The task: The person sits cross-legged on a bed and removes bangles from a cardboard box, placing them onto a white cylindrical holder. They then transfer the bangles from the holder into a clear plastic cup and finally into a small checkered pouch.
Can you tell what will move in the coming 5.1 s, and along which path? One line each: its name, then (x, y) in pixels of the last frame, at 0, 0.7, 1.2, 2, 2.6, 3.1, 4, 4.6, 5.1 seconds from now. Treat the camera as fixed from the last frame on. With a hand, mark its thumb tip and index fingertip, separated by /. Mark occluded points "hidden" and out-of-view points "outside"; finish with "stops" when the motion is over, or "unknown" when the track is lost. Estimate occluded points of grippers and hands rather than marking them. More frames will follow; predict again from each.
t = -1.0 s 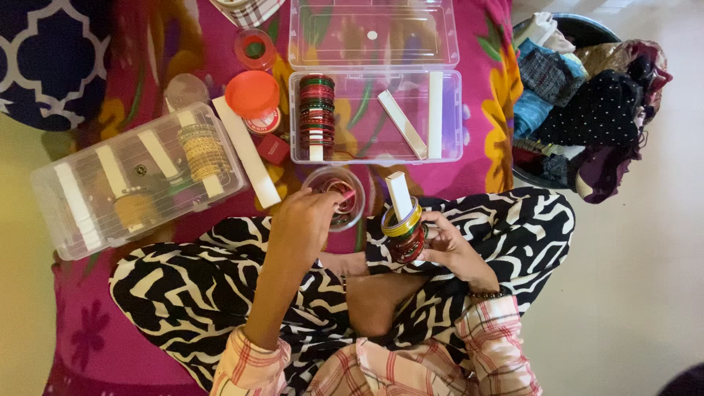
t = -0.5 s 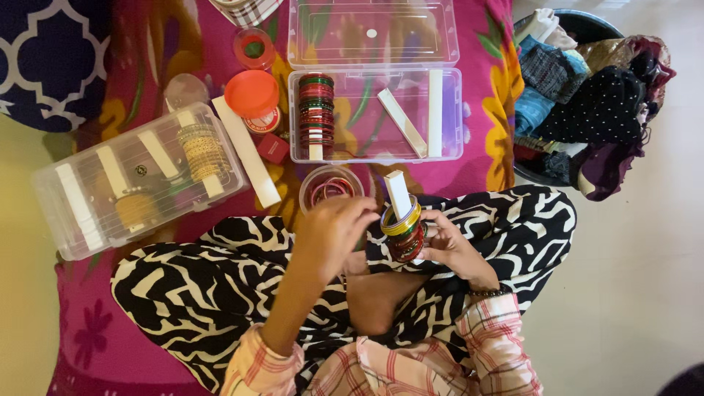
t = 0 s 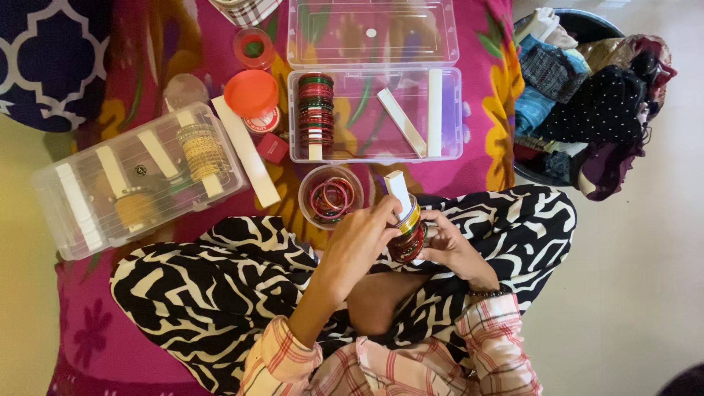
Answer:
blue-purple bangle: (400, 209) (339, 192) hidden hidden hidden hidden hidden hidden hidden
yellow bangle: hidden (399, 215) (398, 215) (396, 212) (343, 203) hidden hidden hidden hidden
yellow bangle: hidden hidden hidden hidden (399, 218) (399, 218) (396, 210) (335, 191) hidden
left hand: (400, 229)/(397, 211) (313, 185)/(318, 173) (342, 212)/(350, 194) (381, 208)/(370, 193) (331, 203)/(321, 187) (343, 206)/(337, 175) (379, 210)/(354, 160) (328, 198)/(306, 154) (335, 201)/(315, 153)

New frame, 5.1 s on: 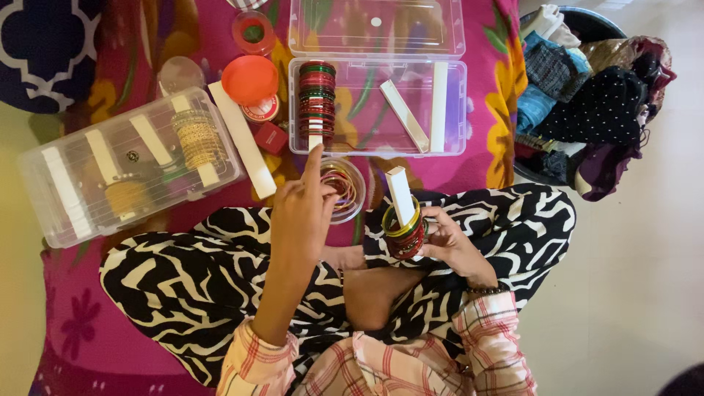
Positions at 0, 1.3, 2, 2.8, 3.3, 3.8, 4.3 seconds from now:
yellow bangle: (401, 216) (377, 180) (342, 191) hidden hidden hidden hidden
yellow bangle: hidden (399, 222) (402, 217) (403, 213) (395, 200) (350, 179) (340, 198)
left hand: (336, 195)/(318, 145) (360, 189)/(314, 129) (333, 196)/(313, 140) (405, 236)/(400, 210) (381, 208)/(364, 184) (334, 191)/(313, 171) (329, 194)/(317, 172)

